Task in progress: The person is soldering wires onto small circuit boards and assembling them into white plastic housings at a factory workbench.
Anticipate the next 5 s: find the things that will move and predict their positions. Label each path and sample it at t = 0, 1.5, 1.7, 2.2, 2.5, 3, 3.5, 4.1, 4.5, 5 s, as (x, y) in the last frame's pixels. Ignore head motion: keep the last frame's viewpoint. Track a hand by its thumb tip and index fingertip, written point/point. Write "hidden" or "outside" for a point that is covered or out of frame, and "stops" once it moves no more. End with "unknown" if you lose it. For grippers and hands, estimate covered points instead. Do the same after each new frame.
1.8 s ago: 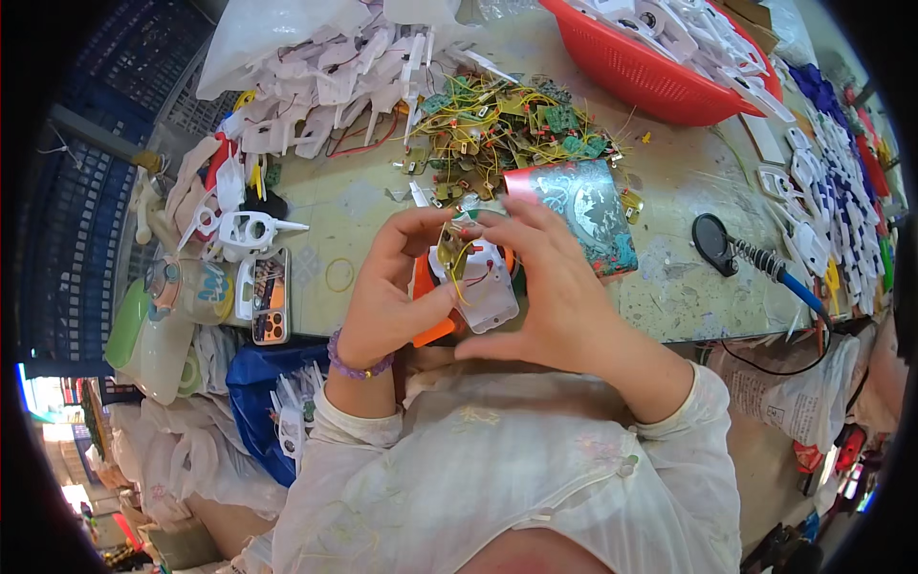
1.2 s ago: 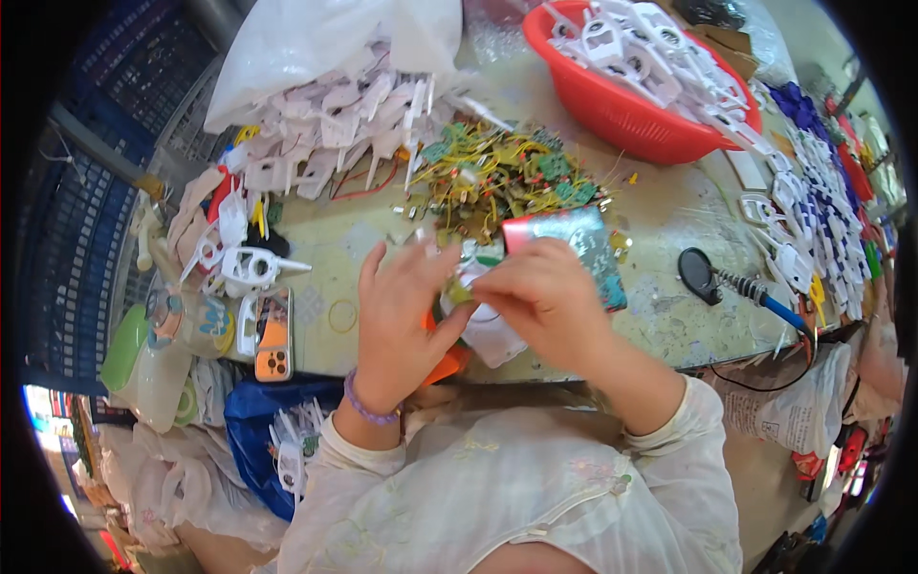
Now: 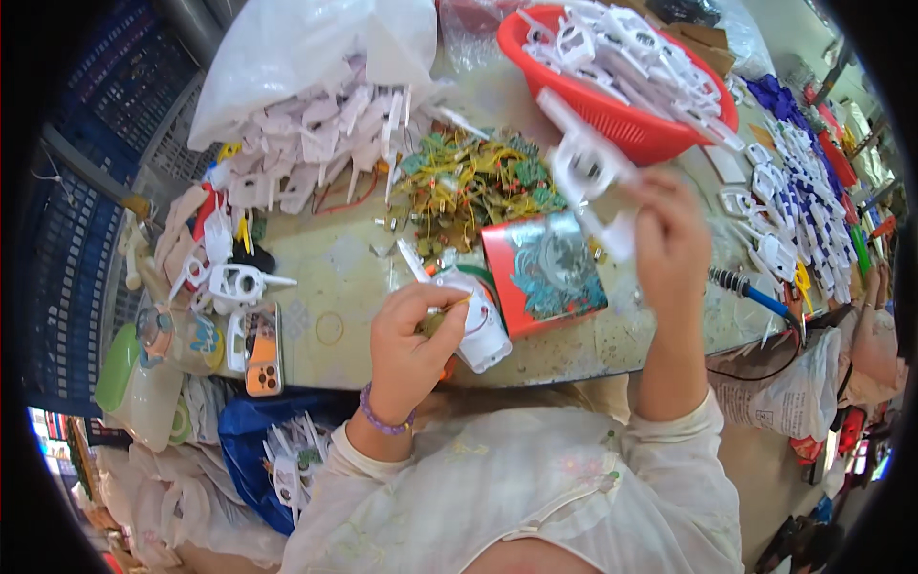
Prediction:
green circuit board with yellow wires: (432, 324) hidden hidden hidden (496, 355) (512, 368) (517, 368) (502, 360) (512, 354) (512, 365)
white front housing with speaker: (591, 172) (567, 289) (567, 287) (567, 285) (569, 284) (580, 286) (565, 273) stops
blue and black soldering iron: (753, 293) (753, 293) (753, 293) (753, 293) (753, 293) (753, 293) (753, 293) (764, 295) (779, 362) (630, 338)
left hand: (459, 311)/(457, 302) (539, 324)/(538, 315) (540, 324)/(539, 316) (539, 321)/(538, 313) (519, 307)/(520, 297) (532, 314)/(534, 304) (528, 310)/(519, 302) (517, 306)/(521, 293) (522, 303)/(522, 291) (529, 307)/(527, 291)
right hand: (648, 212)/(627, 186) (565, 283)/(566, 263) (564, 281)/(570, 261) (568, 281)/(570, 264) (583, 269)/(583, 248) (598, 260)/(595, 239) (769, 298)/(772, 300) (798, 296)/(790, 291) (823, 415)/(814, 389) (688, 407)/(699, 362)

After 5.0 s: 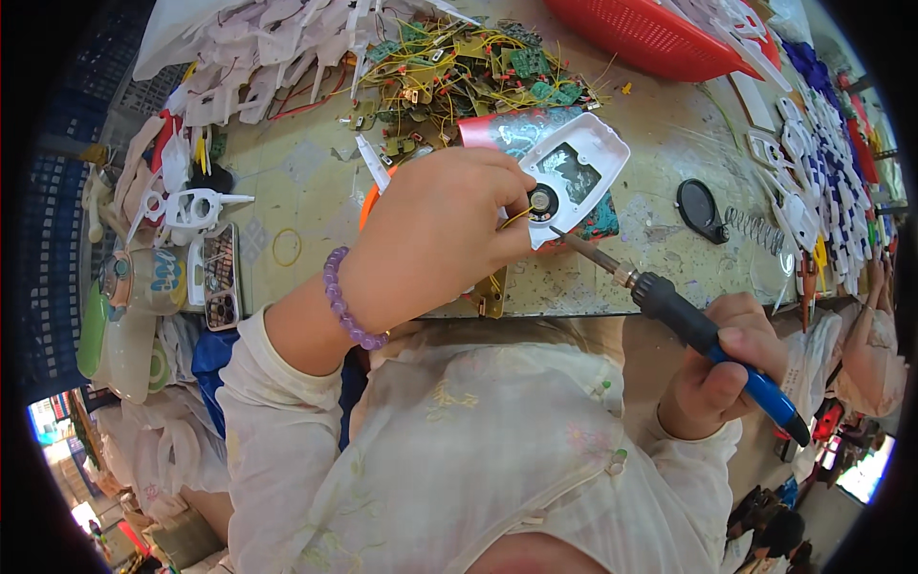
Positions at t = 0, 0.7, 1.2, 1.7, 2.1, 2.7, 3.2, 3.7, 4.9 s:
green circuit board with yellow wires: (489, 297) (492, 300) (485, 301) (492, 299) (495, 298) (494, 300) (509, 297) stops
blue and black soldering iron: (674, 311) (651, 295) (628, 292) (661, 307) (726, 293) (719, 298) (718, 304) (689, 303) (688, 294)
left hand: (515, 223)/(513, 202) (510, 224)/(511, 208) (509, 224)/(507, 209) (509, 223)/(512, 200) (506, 241)/(517, 218) (479, 286)/(486, 263) (514, 232)/(511, 222) (514, 235)/(515, 227) (516, 236)/(516, 231)
right hand: (711, 395)/(730, 334) (682, 373)/(710, 325) (669, 358)/(696, 314) (701, 396)/(722, 342) (752, 362)/(759, 317) (748, 360)/(745, 313) (743, 376)/(749, 322) (693, 368)/(711, 323) (689, 339)/(711, 307)

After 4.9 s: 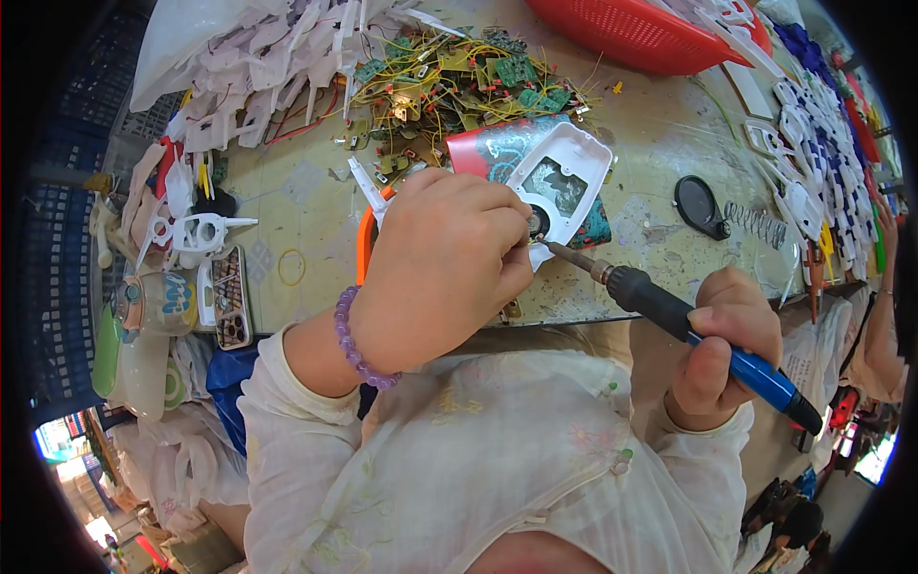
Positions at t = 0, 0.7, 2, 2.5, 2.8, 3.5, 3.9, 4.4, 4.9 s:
green circuit board with yellow wires: (511, 309) (494, 303) (502, 275) (430, 228) (435, 223) (399, 237) (388, 262) (279, 414) (310, 392)
white plastic back housing: (374, 198) (374, 198) (374, 198) (374, 198) (374, 198) (412, 271) (397, 271) (284, 431) (315, 404)
white front housing with speaker: (555, 192) (555, 192) (556, 220) (560, 245) (515, 220) (424, 246) (407, 277) (235, 424) (277, 425)
blue and black soldering iron: (663, 307) (845, 328) (780, 238) stops
left hand: (508, 248)/(507, 244) (503, 247)/(503, 239) (484, 315)/(500, 298) (403, 242)/(409, 199) (407, 241)/(402, 209) (370, 226)/(362, 200) (377, 210)/(388, 195) (220, 391)/(225, 383) (259, 389)/(258, 388)
right hand: (680, 345)/(702, 312) (866, 356)/(861, 345) (591, 249)/(581, 223) (588, 227)/(576, 202) (566, 212)/(549, 158) (463, 250)/(450, 209) (443, 280)/(427, 227) (546, 306)/(540, 257) (502, 347)/(475, 326)

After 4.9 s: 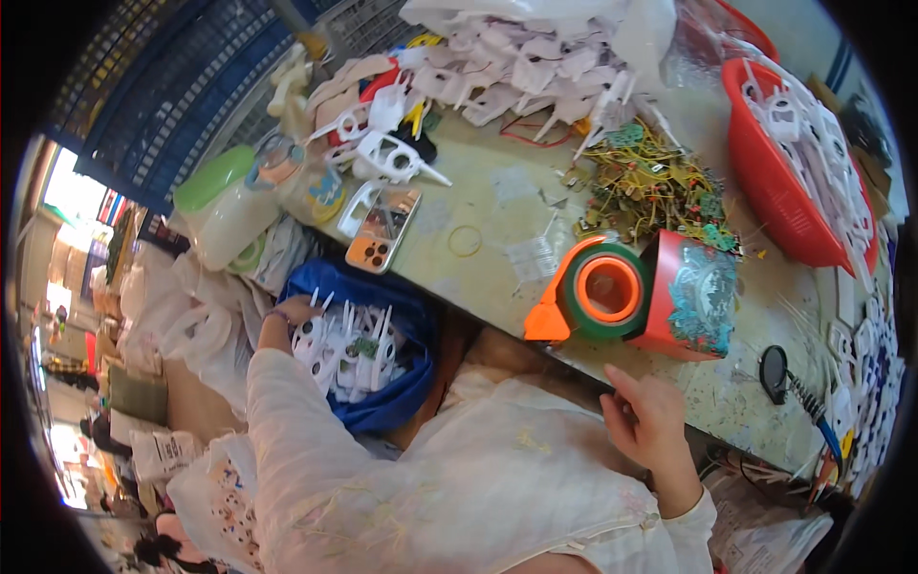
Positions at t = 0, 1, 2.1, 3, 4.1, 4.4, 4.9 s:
white plastic back housing: hidden (599, 100) (613, 297) (618, 300) stops
green circuit board with yellow wires: hidden hidden hidden (646, 151) (744, 280) (726, 276) (694, 311)
left hand: (322, 312)/(320, 311) (597, 115)/(583, 98) (630, 267)/(637, 258) (619, 154)/(627, 134) (677, 316)/(719, 257) (677, 290)/(723, 252) (625, 291)/(618, 266)
right hand: (608, 400)/(611, 371) (615, 412)/(613, 391) (614, 338)/(627, 323) (658, 361)/(670, 345) (729, 299)/(743, 278) (719, 295)/(734, 266) (703, 302)/(712, 290)

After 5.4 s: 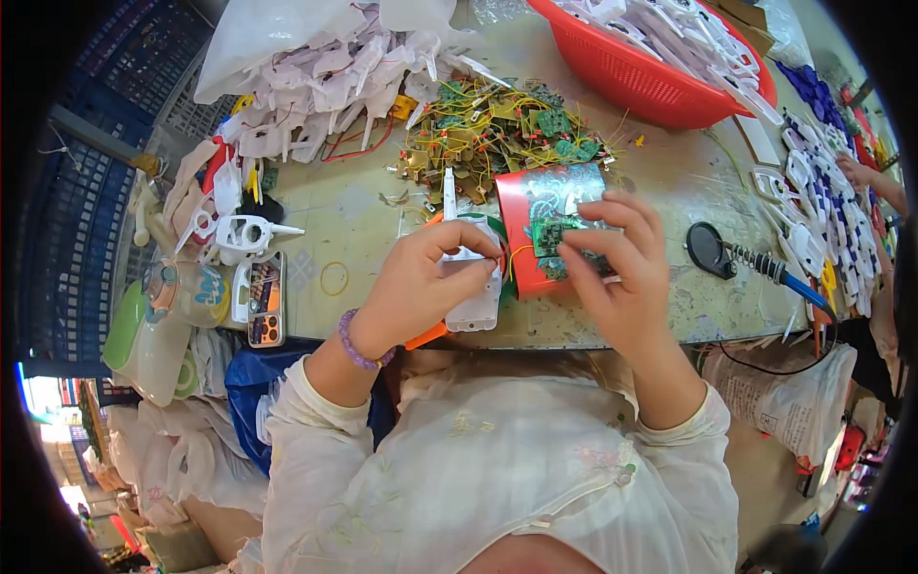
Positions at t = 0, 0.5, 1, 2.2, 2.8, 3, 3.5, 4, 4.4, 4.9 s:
blue and black soldering iron: (786, 277) (786, 277) (786, 277) (786, 277) (786, 277) (786, 277) (786, 277) (794, 280) (787, 370) (647, 322)
white plastic back housing: (470, 283) (472, 292) (465, 249) (483, 308) (486, 305) (491, 319) stops
left hand: (488, 268)/(493, 256) (494, 263)/(494, 254) (500, 315)/(504, 303) (516, 269)/(509, 260) (522, 270)/(517, 264) (520, 256)/(522, 244) (521, 264)/(521, 256) (522, 267)/(523, 260) stops
right hand: (571, 248)/(581, 235) (524, 267)/(527, 250) (542, 308)/(549, 292) (543, 288)/(553, 277) (536, 329)/(534, 317) (534, 327)/(532, 315) (758, 298)/(767, 296) (814, 275)/(806, 277) (819, 413)/(810, 413) (684, 412)/(688, 370)

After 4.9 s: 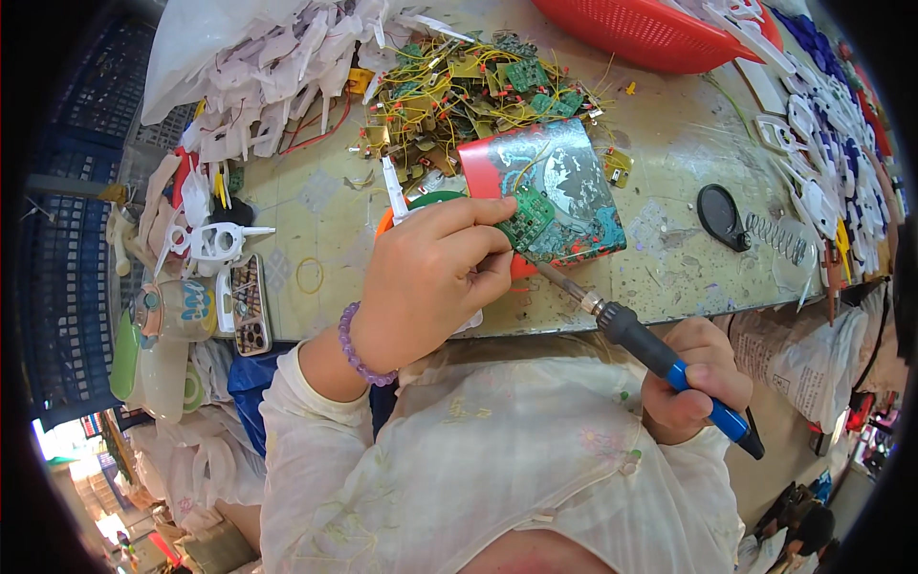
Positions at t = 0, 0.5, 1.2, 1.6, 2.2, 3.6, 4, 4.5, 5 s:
blue and black soldering iron: (641, 342) (625, 330) (649, 329) (702, 299) (710, 321) (660, 337) (637, 352) (684, 339) (853, 360)
white plastic back housing: (468, 319) (468, 319) (468, 319) (468, 319) (418, 222) (459, 331) stops
right hand: (689, 422)/(695, 369) (672, 413)/(691, 359) (698, 415)/(705, 367) (731, 381)/(746, 335) (723, 379)/(742, 336) (690, 394)/(692, 343) (663, 422)/(669, 370) (705, 403)/(716, 357) (859, 382)/(859, 378)

